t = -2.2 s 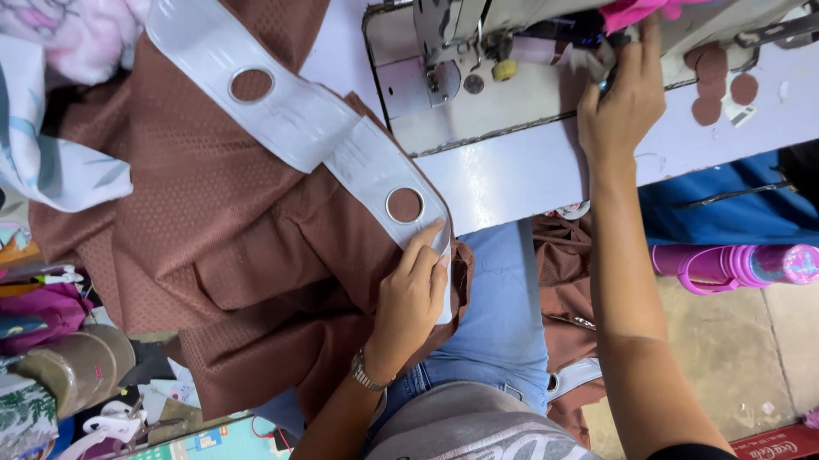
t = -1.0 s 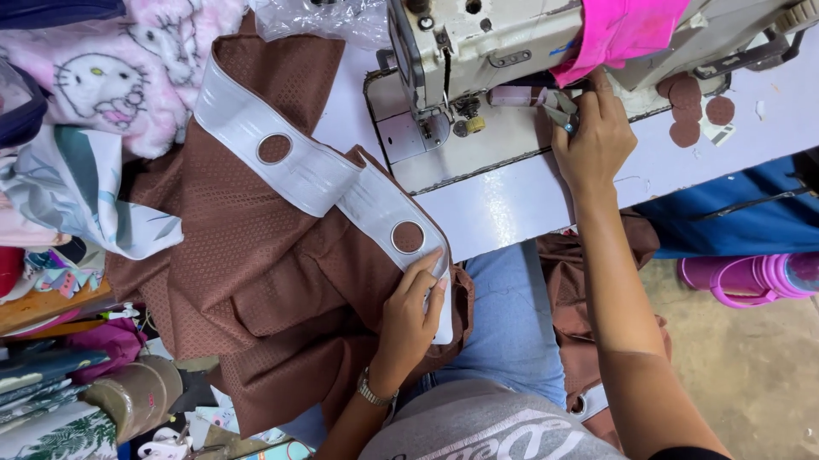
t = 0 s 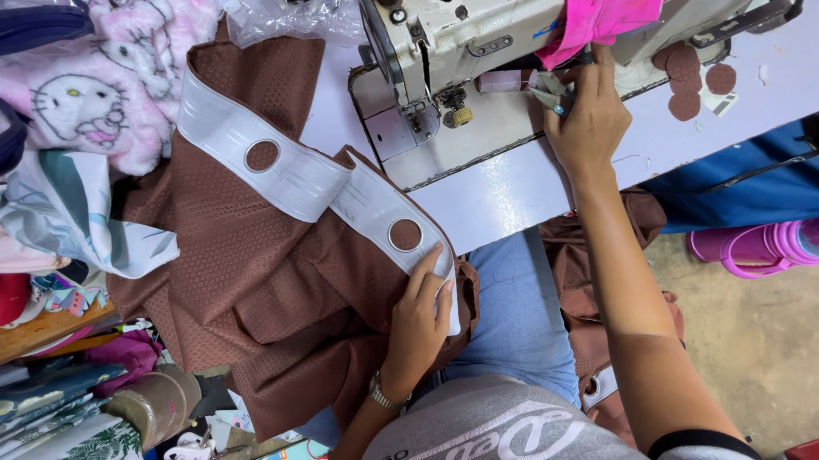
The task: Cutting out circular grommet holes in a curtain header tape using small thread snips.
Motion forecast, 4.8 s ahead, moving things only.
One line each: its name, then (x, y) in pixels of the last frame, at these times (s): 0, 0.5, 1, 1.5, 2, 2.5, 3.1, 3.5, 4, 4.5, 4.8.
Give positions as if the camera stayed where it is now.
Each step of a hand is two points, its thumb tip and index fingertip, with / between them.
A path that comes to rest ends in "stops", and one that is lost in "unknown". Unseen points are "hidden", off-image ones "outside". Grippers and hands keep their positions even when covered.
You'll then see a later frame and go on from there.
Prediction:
small metal thread snips: (555, 102) (545, 103) (542, 101) (533, 111) (533, 112) (532, 110) (538, 113) (540, 113) (553, 103) stops
right hand: (556, 96)/(574, 87) (539, 91)/(573, 64) (536, 91)/(568, 78) (529, 104)/(540, 90) (530, 100)/(533, 83) (529, 98)/(532, 77) (542, 102)/(546, 96) (547, 108)/(547, 89) (562, 106)/(567, 88) (561, 108)/(568, 94) (557, 105)/(563, 94)

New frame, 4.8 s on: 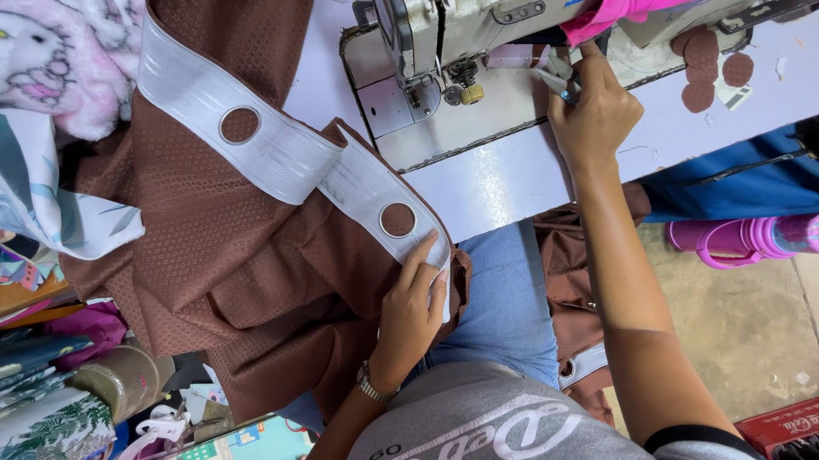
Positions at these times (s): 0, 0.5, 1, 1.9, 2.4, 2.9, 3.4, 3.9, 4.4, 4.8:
small metal thread snips: (562, 86) (563, 86) (551, 94) (547, 92) (540, 79) (531, 103) stops
right hand: (570, 87)/(578, 76) (571, 92)/(580, 72) (552, 82)/(564, 83) (545, 86)/(556, 72) (529, 74)/(557, 55) (536, 98)/(539, 85) (526, 89)/(536, 80) (522, 96)/(542, 76) (530, 97)/(545, 77) (535, 89)/(535, 83)

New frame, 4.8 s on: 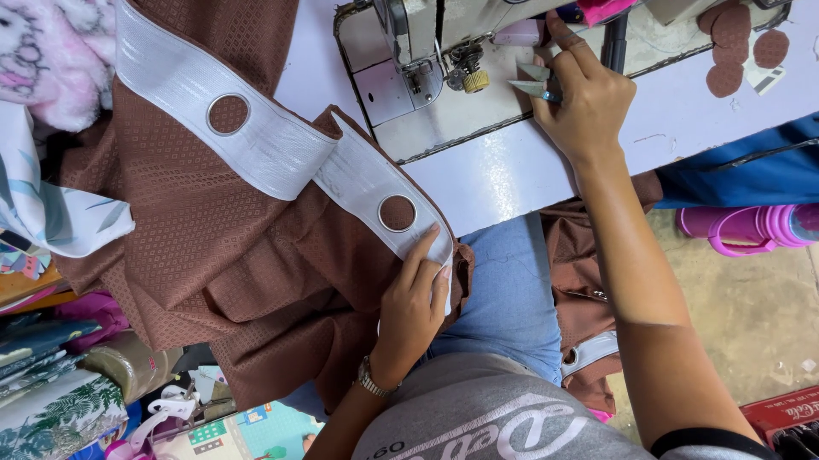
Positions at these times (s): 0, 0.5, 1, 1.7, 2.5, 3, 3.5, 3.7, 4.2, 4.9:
small metal thread snips: (541, 86) (540, 87) (539, 88) (540, 88) (544, 84) (575, 63) (569, 58) (565, 64) (555, 74) (579, 58)
right hand: (545, 71)/(544, 65) (546, 72)/(545, 68) (547, 81)/(545, 72) (548, 84)/(545, 71) (552, 68)/(558, 73) (575, 50)/(593, 48) (573, 58)/(587, 30) (566, 56)/(584, 35) (561, 69)/(568, 61) (580, 64)/(603, 55)

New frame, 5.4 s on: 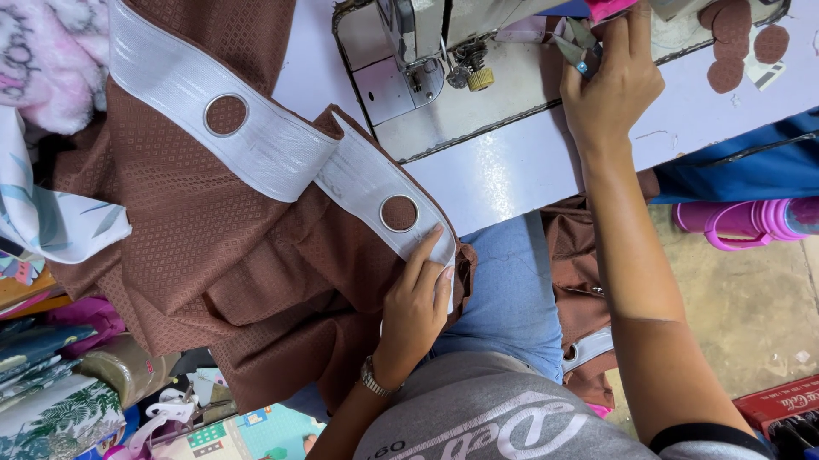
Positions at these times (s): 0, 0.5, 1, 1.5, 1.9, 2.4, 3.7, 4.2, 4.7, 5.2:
small metal thread snips: (581, 56) (589, 55) (583, 63) (576, 66) (577, 65) (582, 61) (579, 64) (547, 83) (560, 73) (545, 81)
right hand: (581, 51)/(601, 45) (588, 62)/(608, 54) (590, 73)/(605, 76) (584, 62)/(584, 65) (586, 68)/(593, 73) (587, 49)/(597, 50) (589, 69)/(599, 76) (540, 65)/(556, 53) (564, 63)/(573, 57) (545, 82)/(549, 58)

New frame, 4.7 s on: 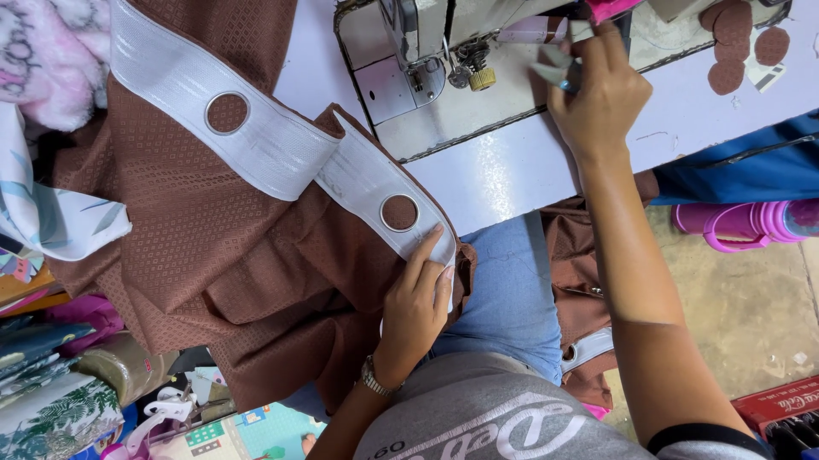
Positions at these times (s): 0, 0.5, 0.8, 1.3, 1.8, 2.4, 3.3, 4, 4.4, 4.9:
small metal thread snips: (561, 73) (545, 81) (545, 82) (546, 83) (529, 91) (549, 55) (574, 70) (574, 72) (579, 57) (568, 72)
right hand: (565, 62)/(574, 56) (546, 82)/(549, 58) (549, 81)/(550, 58) (543, 72)/(547, 56) (528, 77)/(536, 64) (549, 61)/(564, 38) (579, 81)/(589, 61) (581, 76)/(590, 62) (580, 64)/(596, 27) (566, 73)/(585, 55)

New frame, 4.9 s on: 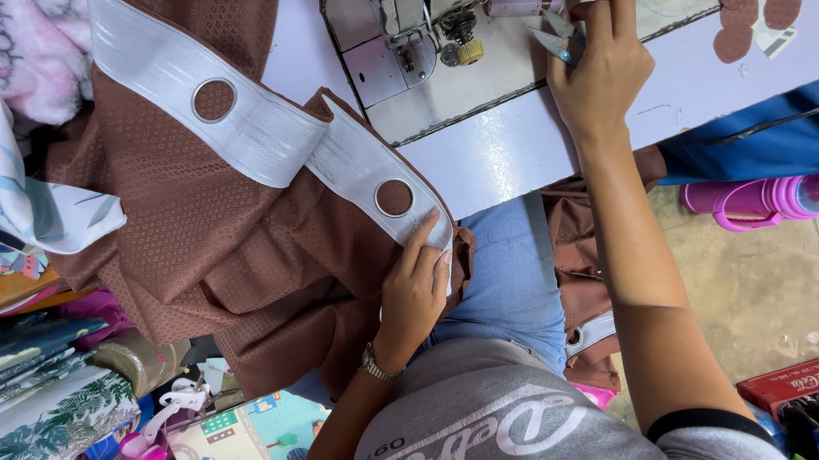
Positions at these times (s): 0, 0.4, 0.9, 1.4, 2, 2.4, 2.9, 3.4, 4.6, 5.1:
small metal thread snips: (563, 45) (557, 50) (571, 32) (567, 44) (555, 55) (569, 44) (569, 40) (577, 25) (579, 33) (571, 40)
right hand: (561, 46)/(580, 25) (555, 46)/(572, 30) (575, 41)/(588, 4) (572, 53)/(580, 17) (556, 34)/(565, 36) (572, 39)/(576, 22) (571, 41)/(577, 18) (582, 33)/(587, 2) (583, 43)/(589, 17) (577, 38)/(579, 28)

